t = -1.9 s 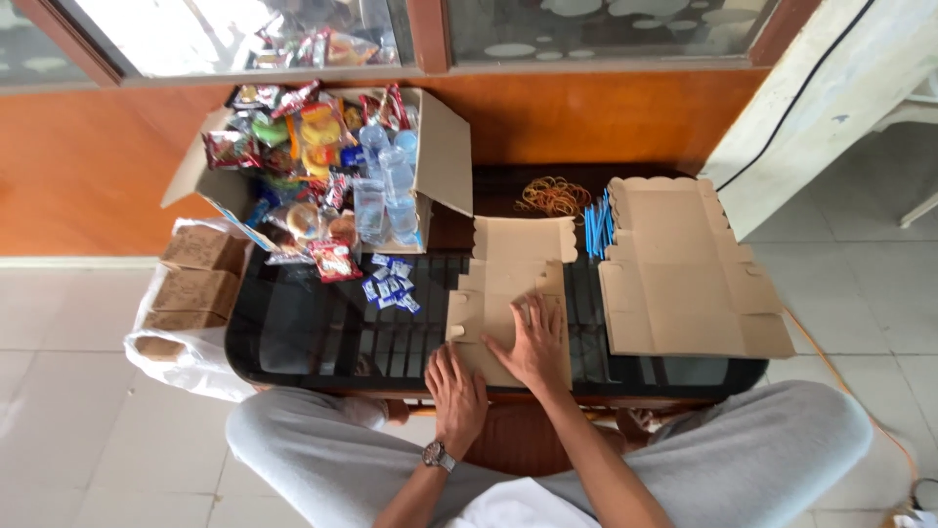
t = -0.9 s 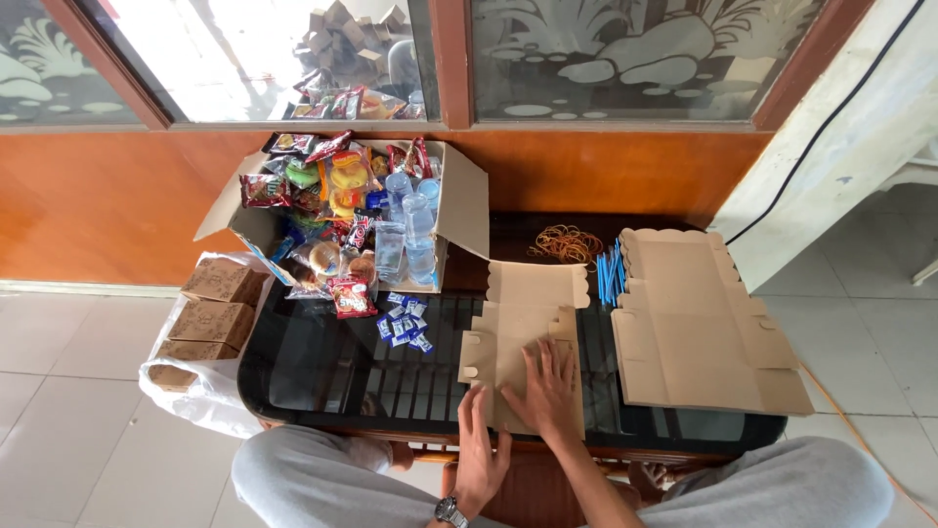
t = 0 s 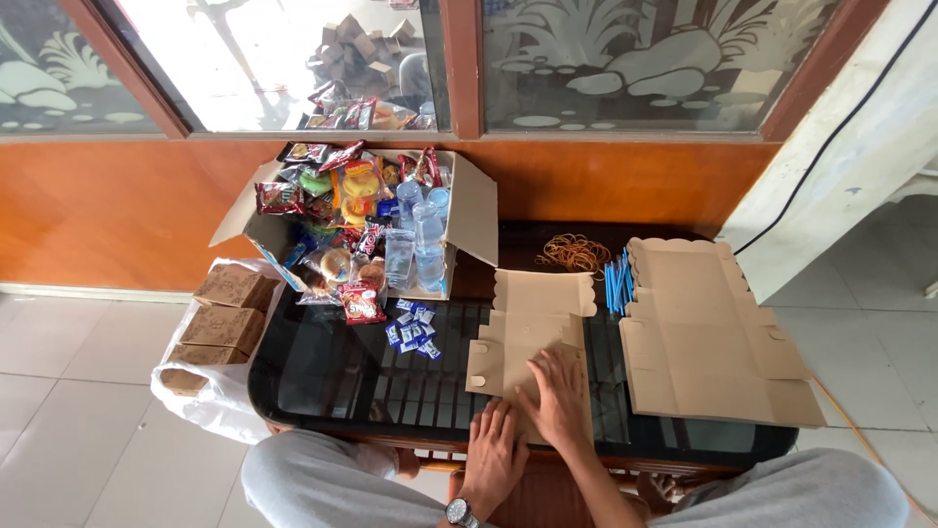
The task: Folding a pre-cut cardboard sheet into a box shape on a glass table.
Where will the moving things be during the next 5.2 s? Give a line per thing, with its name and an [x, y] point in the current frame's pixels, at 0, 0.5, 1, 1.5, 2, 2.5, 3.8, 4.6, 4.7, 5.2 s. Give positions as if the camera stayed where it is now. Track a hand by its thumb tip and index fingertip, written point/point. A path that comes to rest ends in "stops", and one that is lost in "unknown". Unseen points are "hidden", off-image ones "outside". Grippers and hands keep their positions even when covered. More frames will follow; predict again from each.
left hand: [520, 435]/[517, 409] [521, 435]/[512, 395] [519, 439]/[515, 410] [513, 456]/[512, 434] [501, 437]/[488, 430] [501, 436]/[498, 394] [506, 424]/[511, 386] [512, 367]/[509, 344] [512, 363]/[510, 347] [510, 368]/[510, 351]
right hand: [517, 387]/[529, 363] [515, 393]/[513, 380] [513, 390]/[516, 383] [513, 389]/[517, 382] [512, 392]/[515, 382] [514, 392]/[514, 380] [519, 392]/[520, 378] [523, 390]/[522, 369] stops

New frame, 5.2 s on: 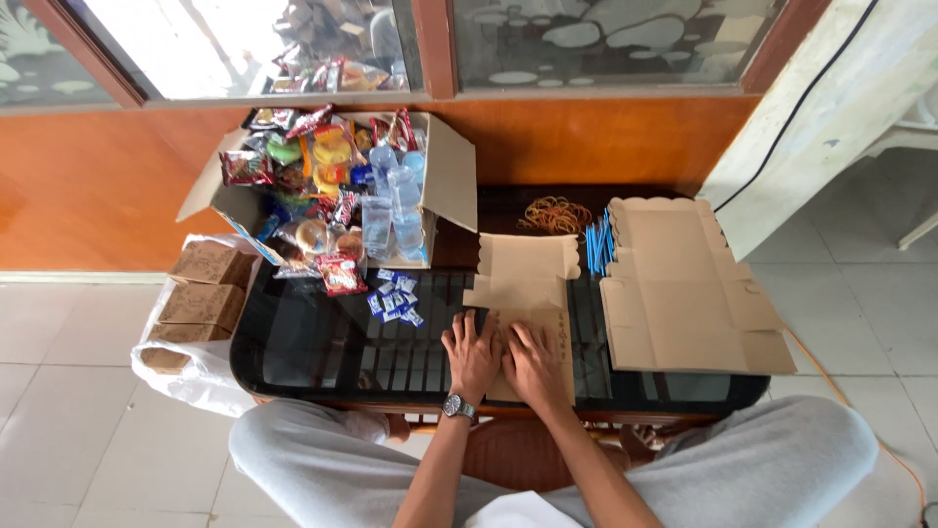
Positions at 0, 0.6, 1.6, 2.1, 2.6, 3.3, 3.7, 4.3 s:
left hand: [494, 333]/[493, 317] [492, 373]/[489, 349] [483, 330]/[480, 307] [496, 332]/[496, 310] [496, 335]/[495, 311] [493, 312]/[492, 299] [495, 295]/[490, 286] [495, 306]/[492, 295]
right hand: [508, 351]/[503, 332] [512, 349]/[505, 333] [511, 352]/[505, 334] [509, 353]/[506, 323] [497, 327]/[499, 309] stops

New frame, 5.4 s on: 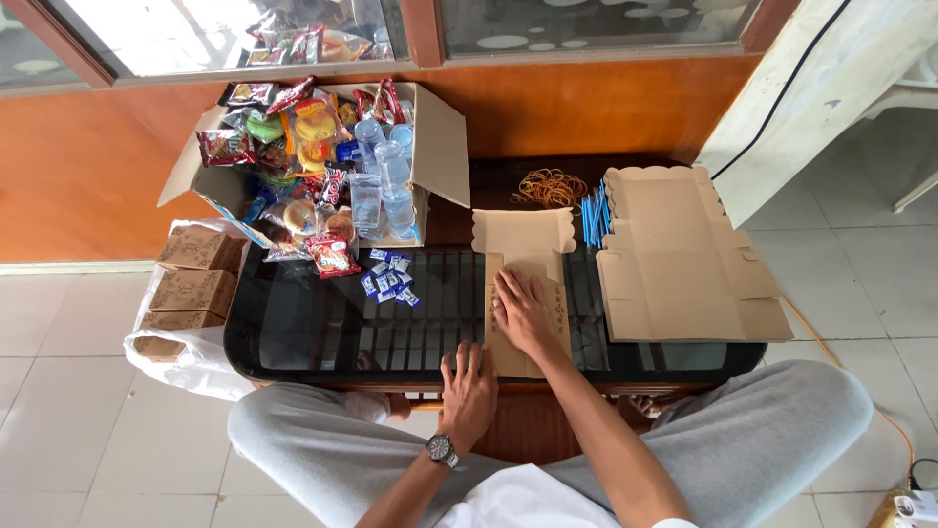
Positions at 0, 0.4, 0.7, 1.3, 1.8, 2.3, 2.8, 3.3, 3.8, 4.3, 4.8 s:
brown pre-cut cardboard box blank: [525, 290] [526, 290] [527, 309] [528, 323] [526, 305] [511, 305] [535, 303] [510, 295] [511, 282] [513, 270] [514, 268]
left hand: [491, 370]/[486, 349] [494, 380]/[486, 384] [476, 358]/[475, 358] [499, 392]/[511, 362] [504, 361]/[511, 347] [546, 324]/[529, 307] [513, 351]/[512, 329] [501, 368]/[491, 347] [508, 358]/[507, 349] [520, 337]/[517, 335] [548, 359]/[555, 342]
right hand: [496, 302]/[495, 277] [500, 302]/[496, 278] [498, 324]/[499, 303] [527, 325]/[518, 308] [612, 340]/[613, 350] [528, 352]/[546, 327] [572, 307]/[582, 325] [550, 290]/[557, 262] [562, 324]/[565, 309] [565, 343]/[573, 326] [563, 333]/[565, 333]

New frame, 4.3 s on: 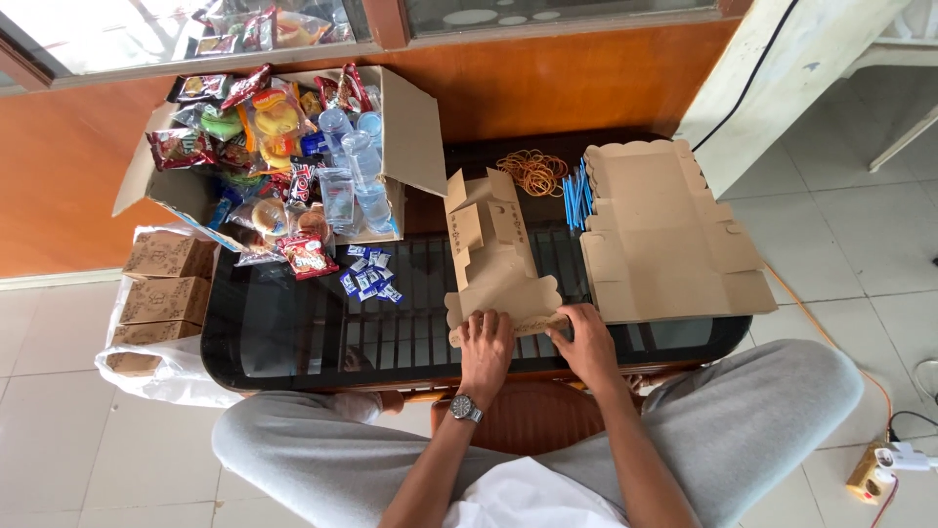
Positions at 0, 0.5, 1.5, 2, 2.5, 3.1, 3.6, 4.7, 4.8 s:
left hand: [506, 328]/[503, 325] [536, 348]/[542, 330] [459, 345]/[443, 334] [462, 355]/[466, 355] [464, 351]/[447, 336] [466, 359]/[474, 338] [467, 349]/[469, 330] [462, 328]/[461, 317] [462, 338]/[462, 324]
right hand: [551, 330]/[559, 313] [549, 320]/[551, 319] [543, 321]/[546, 311] [520, 338]/[526, 341] [502, 340]/[490, 323] [497, 344]/[471, 325] [497, 342]/[475, 332] stops

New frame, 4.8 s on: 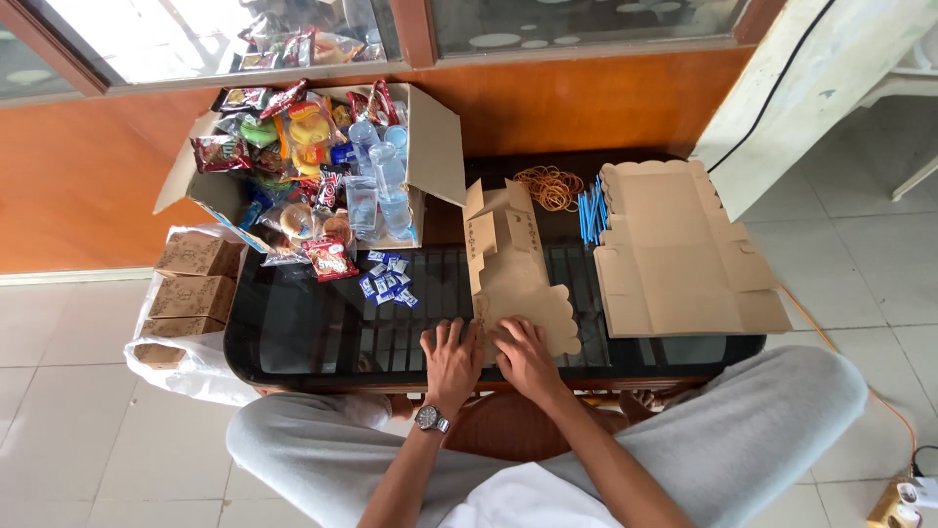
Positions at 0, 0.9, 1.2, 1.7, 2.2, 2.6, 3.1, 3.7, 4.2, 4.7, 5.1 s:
left hand: [474, 342]/[474, 329] [477, 342]/[475, 331] [477, 326]/[473, 315] [478, 358]/[462, 338] [487, 371]/[487, 349] [480, 364]/[480, 346] [482, 360]/[479, 343] [482, 368]/[477, 348] [483, 369]/[480, 356] [526, 351]/[513, 332] [533, 346]/[506, 328]
right hand: [506, 348]/[489, 339] [506, 346]/[488, 337] [506, 346]/[491, 340] [501, 340]/[487, 323] [498, 337]/[486, 323] [489, 341]/[487, 323] [489, 341]/[487, 325] [487, 341]/[487, 324] [490, 339]/[487, 323] [517, 323]/[503, 313] [573, 323]/[571, 318]

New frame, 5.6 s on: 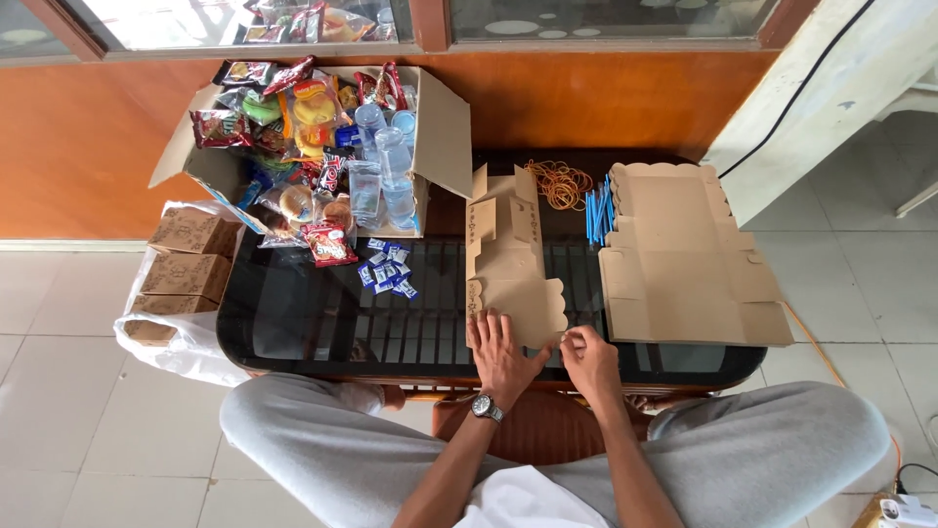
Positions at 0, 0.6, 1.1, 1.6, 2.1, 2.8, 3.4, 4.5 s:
left hand: [550, 348]/[508, 324] [552, 344]/[508, 324] [532, 343]/[508, 325] [539, 335]/[508, 323] [539, 337]/[508, 323] [539, 337]/[508, 325] [537, 338]/[527, 323] [536, 341]/[530, 321]
right hand: [567, 342]/[567, 337] [563, 341]/[561, 331] [549, 339]/[548, 334] [552, 343]/[548, 338] [550, 358]/[551, 361] [550, 349]/[554, 347] [557, 335]/[571, 308] [550, 337]/[539, 326]

